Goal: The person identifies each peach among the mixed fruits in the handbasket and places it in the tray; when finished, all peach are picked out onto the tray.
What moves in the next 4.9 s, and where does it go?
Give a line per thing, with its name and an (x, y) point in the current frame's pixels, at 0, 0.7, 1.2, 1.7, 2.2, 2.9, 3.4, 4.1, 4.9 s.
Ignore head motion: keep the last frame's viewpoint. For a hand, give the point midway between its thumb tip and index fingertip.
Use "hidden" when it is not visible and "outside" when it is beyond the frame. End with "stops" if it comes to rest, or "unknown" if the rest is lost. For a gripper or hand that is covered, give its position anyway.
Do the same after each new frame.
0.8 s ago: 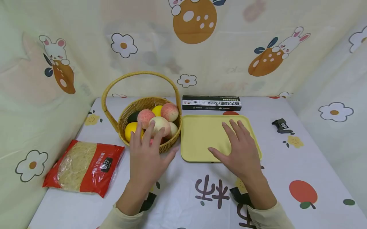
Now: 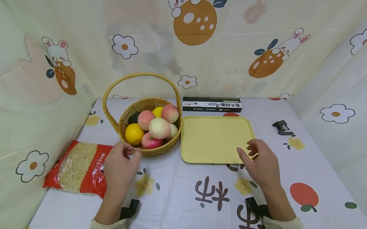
pale cream peach: (159, 128) (159, 128) (159, 128) (159, 128) (159, 128) (157, 128) (160, 127) (175, 122) (205, 115)
left hand: (143, 149) (131, 140) (133, 140) stops
right hand: (247, 146) (247, 143) (246, 142) (226, 132) (179, 126) (157, 131) (159, 129) (173, 122) (203, 115)

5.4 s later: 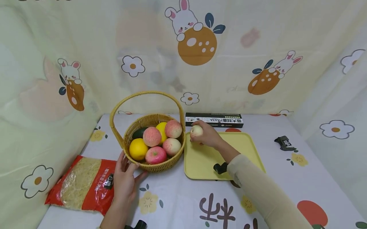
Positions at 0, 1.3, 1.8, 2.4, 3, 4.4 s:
pale cream peach: (197, 132) (191, 137) stops
right hand: (197, 132) (200, 131) (217, 132) (224, 134) (233, 138) (166, 133)

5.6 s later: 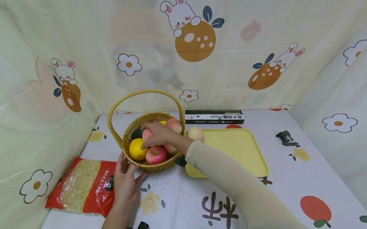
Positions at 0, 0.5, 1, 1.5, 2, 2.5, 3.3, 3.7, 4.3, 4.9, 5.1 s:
pink speckled peach: (150, 135) (151, 134) (151, 134) (153, 135) (167, 135) (186, 135) (221, 132) (231, 130) (221, 130) (218, 133) (218, 133)
right hand: (149, 137) (151, 137) (151, 136) (153, 136) (166, 136) (185, 134) (220, 129) (228, 127) (220, 127) (217, 130) (217, 130)

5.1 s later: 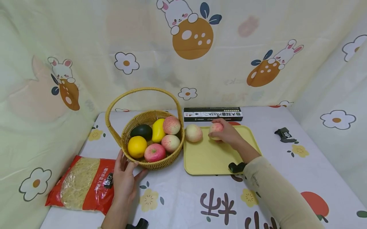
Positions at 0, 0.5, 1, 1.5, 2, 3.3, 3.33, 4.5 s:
right hand: (216, 128) (220, 127) (225, 127) (230, 130) (200, 134) (167, 129) stops

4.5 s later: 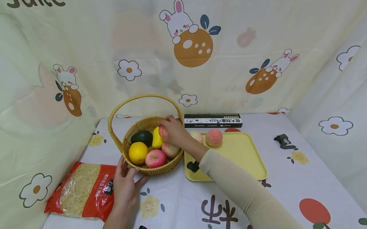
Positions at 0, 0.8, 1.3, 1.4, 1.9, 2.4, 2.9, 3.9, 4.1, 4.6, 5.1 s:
pink and cream peach: (166, 130) (166, 132) (177, 132) (183, 132) (214, 132) (242, 136) (250, 136) (243, 138) (243, 139) (244, 141) (245, 142)
right hand: (168, 132) (165, 132) (177, 132) (183, 131) (213, 130) (239, 133) (248, 133) (241, 135) (241, 136) (242, 136) (246, 139)

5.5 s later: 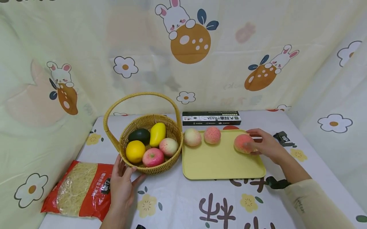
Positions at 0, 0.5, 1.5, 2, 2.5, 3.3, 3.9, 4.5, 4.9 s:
pink and cream peach: (244, 144) (257, 166) stops
cream peach with pink blush: (169, 147) (169, 147) (169, 147) (169, 147) (167, 147) (167, 146) (164, 140) (163, 138) (166, 137)
right hand: (248, 136) (241, 127) (184, 134) (170, 137) (168, 144) (169, 146) (166, 141) (166, 134) (170, 134)

